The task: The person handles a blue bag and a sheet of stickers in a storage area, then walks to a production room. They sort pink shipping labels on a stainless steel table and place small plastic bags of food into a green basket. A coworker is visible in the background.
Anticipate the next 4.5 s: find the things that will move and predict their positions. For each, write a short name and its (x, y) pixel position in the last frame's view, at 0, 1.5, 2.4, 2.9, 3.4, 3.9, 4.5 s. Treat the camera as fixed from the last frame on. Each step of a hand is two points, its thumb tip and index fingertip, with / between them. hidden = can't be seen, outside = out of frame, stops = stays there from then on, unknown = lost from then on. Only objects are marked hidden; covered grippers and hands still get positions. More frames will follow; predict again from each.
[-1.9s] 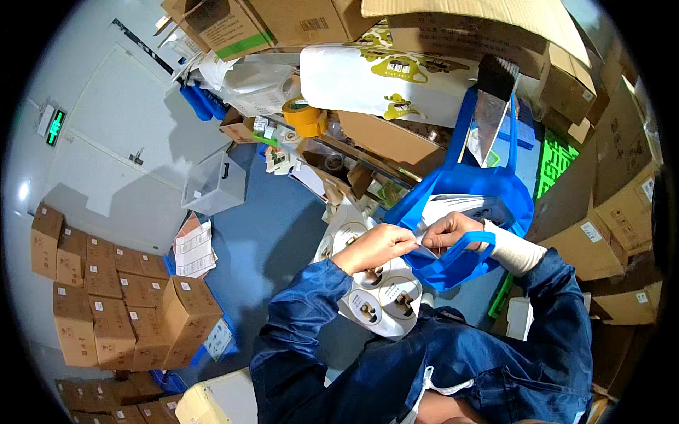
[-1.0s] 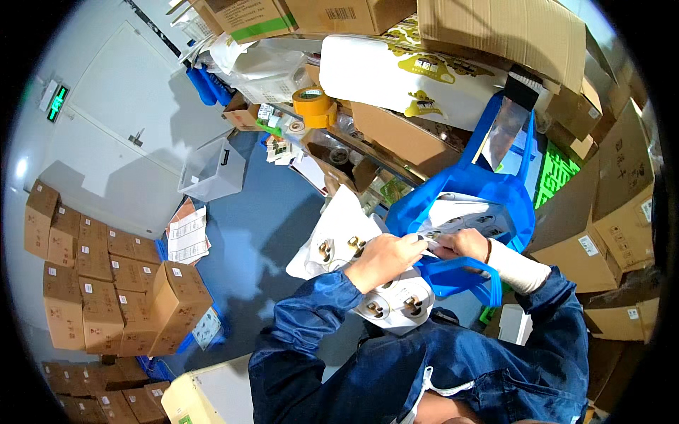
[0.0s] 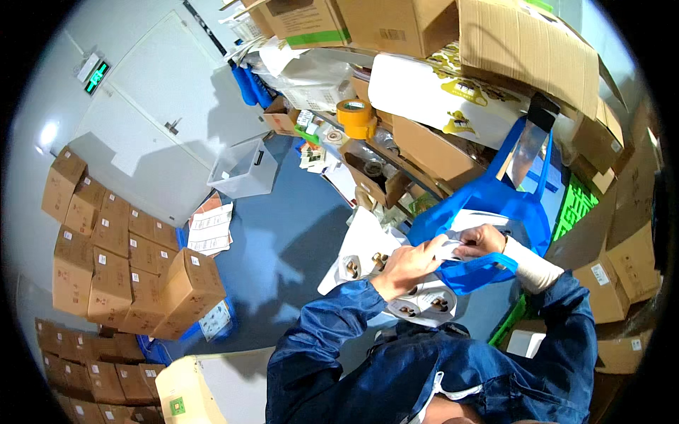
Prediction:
blue tote bag: (480, 235) (490, 255) (482, 248) (451, 254) (454, 244) (466, 247) (466, 254)
partly used sticker sheets: (377, 267) (391, 284) (374, 229) (379, 241) (363, 245) (387, 229) (396, 226)
full sheet of round mushroom stickers: (450, 248) (462, 245) (475, 246) (469, 229) (481, 217) (494, 214) (510, 221)
left hand: (439, 260)/(441, 242) (438, 272)/(445, 244) (459, 278)/(455, 274) (431, 256)/(430, 252) (420, 248)/(413, 246) (433, 234)/(431, 232) (441, 226)/(443, 222)
right hand: (459, 255)/(465, 250) (498, 255)/(503, 249) (471, 290)/(472, 282) (507, 253)/(504, 248) (534, 237)/(541, 237) (552, 235)/(555, 234) (551, 215)/(553, 208)

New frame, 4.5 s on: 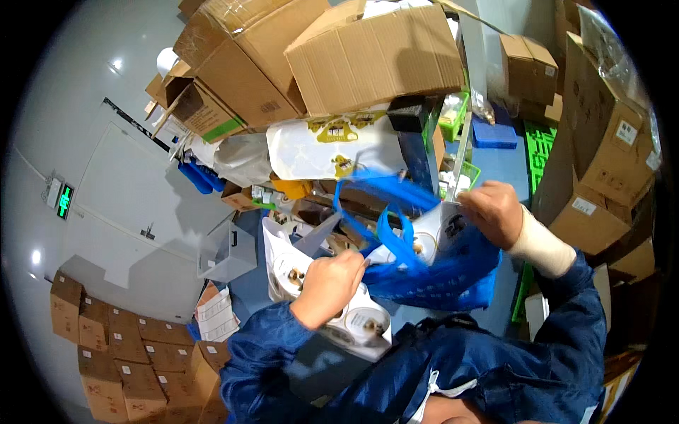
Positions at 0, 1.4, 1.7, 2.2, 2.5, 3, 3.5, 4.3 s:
blue tote bag: (430, 265) (434, 294) (449, 293) (453, 290) (431, 301) (418, 269) (416, 233) (419, 241)
partly used sticker sheets: (316, 284) (365, 416) outside (362, 412) (364, 401) (335, 356) (301, 368) (233, 337)
full sheet of round mushroom stickers: (422, 235) (309, 386) (309, 389) (312, 385) (307, 363) (274, 314) (283, 303) (330, 335)
left hand: (360, 267)/(359, 264) (290, 417)/(293, 421) (287, 411)/(290, 412) (292, 406)/(295, 408) (293, 387)/(295, 390) (262, 342)/(259, 344) (266, 345)/(261, 342) (263, 319)/(267, 317)
right hand: (468, 206)/(465, 200) (458, 251)/(461, 235) (467, 256)/(473, 247) (465, 277)/(469, 275) (453, 316)/(456, 311) (468, 59)/(472, 57) (399, 79)/(406, 74) (368, 324)/(365, 299)

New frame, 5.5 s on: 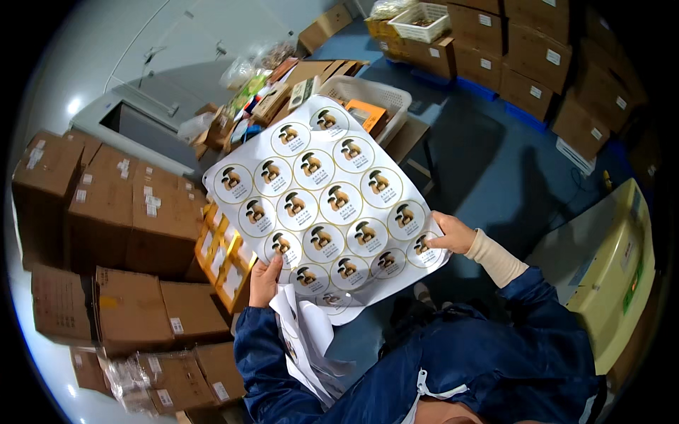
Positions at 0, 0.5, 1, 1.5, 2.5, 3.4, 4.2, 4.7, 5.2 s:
partly used sticker sheets: (310, 344) (292, 325) (273, 316) (259, 316) (275, 318) (268, 354) (227, 277) (213, 240) (209, 184)
full sheet of round mushroom stickers: (320, 207) (318, 202) (320, 208) (317, 204) (294, 221) (277, 247) (259, 181) (236, 143) (223, 104)
left hand: (277, 257)/(281, 250) (273, 250)/(278, 245) (263, 243)/(268, 247) (260, 241)/(267, 235) (256, 246)/(259, 234) (244, 273)/(247, 262) (224, 207)/(230, 200) (211, 171)/(216, 165) (203, 130)/(207, 125)
right hand: (427, 242)/(420, 223) (400, 211)/(403, 198) (391, 190)/(394, 175) (406, 198)/(413, 161) (359, 282)/(352, 284) (317, 305)/(310, 303) (219, 163)/(210, 159) (220, 165)/(214, 163) (227, 136)/(226, 133)

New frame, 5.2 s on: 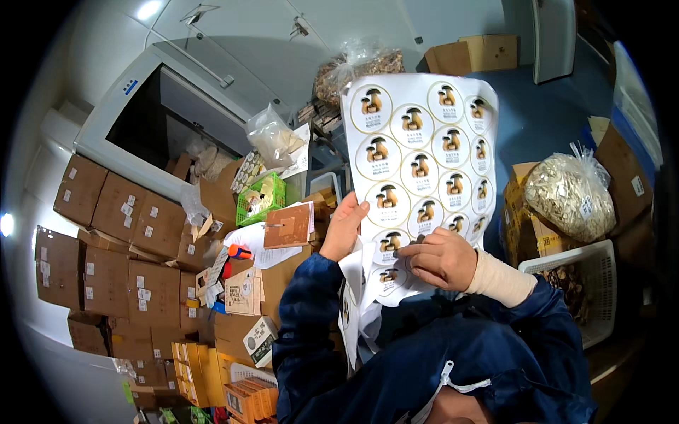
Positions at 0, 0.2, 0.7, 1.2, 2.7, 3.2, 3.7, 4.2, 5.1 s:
partly used sticker sheets: (355, 313) (356, 301) (389, 181) (414, 134) (484, 113) (511, 110) (545, 109) (568, 104) (578, 94)
full sheet of round mushroom stickers: (419, 180) (417, 168) (351, 87) (342, 101) (441, 64) (485, 57) (532, 59) (548, 63) (559, 59)
left hand: (367, 202)/(375, 192) (367, 184)/(375, 175) (329, 112)/(329, 111) (353, 112)/(354, 112) (450, 74)/(450, 74) (488, 68)/(486, 69) (532, 68)/(532, 66) (554, 78)/(552, 78) (551, 63)/(554, 64)
right hand: (421, 270)/(420, 264) (425, 255)/(424, 249) (431, 159)/(419, 151) (401, 118)/(394, 110) (470, 73)/(473, 65) (525, 95)/(536, 108) (559, 98)/(570, 111) (581, 89)/(586, 94) (590, 82)/(592, 83)

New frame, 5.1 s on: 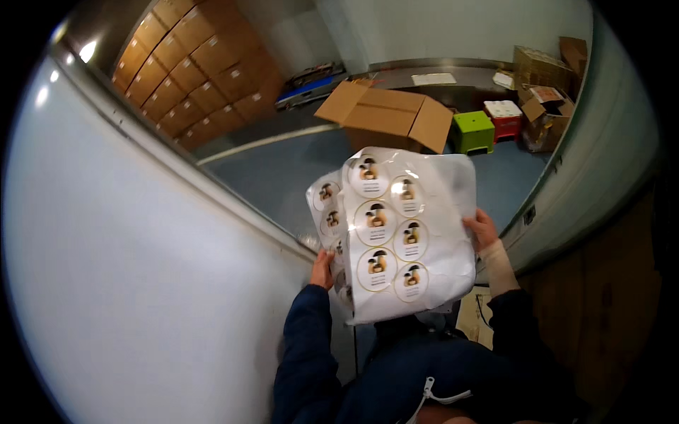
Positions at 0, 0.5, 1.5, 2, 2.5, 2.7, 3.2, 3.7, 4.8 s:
partly used sticker sheets: (408, 233) (396, 215) (390, 110) (395, 108) stops
full sheet of round mushroom stickers: (329, 217) hidden hidden (396, 94) hidden hidden hidden hidden hidden
white door: (159, 276) (159, 276) (159, 276) (159, 276) (159, 276) (159, 276) (116, 253) (114, 282) hidden
left hand: (330, 255)/(332, 245) (349, 200)/(359, 203) (346, 220)/(345, 220) (344, 199)/(347, 203) (349, 326)/(355, 335) outside outside outside (305, 309)/(297, 319)
right hand: (461, 221)/(458, 210) (427, 206)/(425, 198) (408, 100)/(410, 100) (416, 174)/(418, 175) (406, 155)/(407, 153) (373, 160)/(375, 159) (232, 201)/(232, 204) (227, 202)/(216, 208) (353, 165)/(355, 163)

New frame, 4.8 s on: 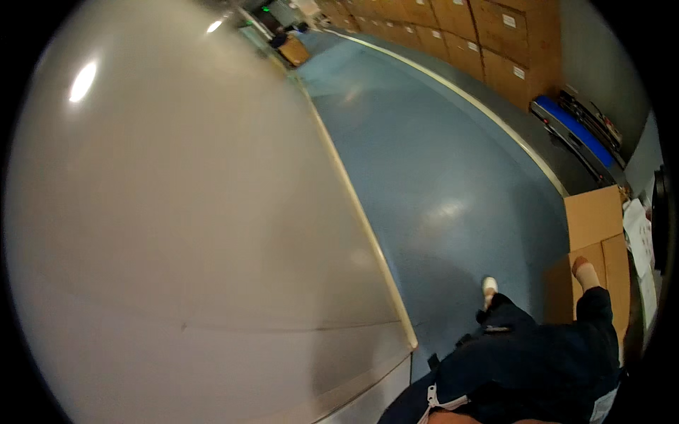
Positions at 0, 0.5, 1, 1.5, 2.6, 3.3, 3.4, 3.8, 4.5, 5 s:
left hand: (386, 375)/(377, 370) (395, 284)/(395, 284) (344, 43)/(348, 40) (333, 32)/(335, 34) (317, 82)/(317, 83) (316, 54)/(317, 55) (319, 57)/(319, 60) (307, 53)/(308, 53) (308, 44)/(309, 45) (303, 32)/(304, 33)
right hand: (574, 268)/(577, 264) (459, 166)/(459, 167) (518, 169)/(520, 169) (400, 75)/(401, 77) (345, 45)/(347, 46) (349, 38)/(351, 38) (342, 36)/(344, 36) (347, 32)/(349, 33) (326, 30)/(326, 31) (336, 26)/(337, 26)

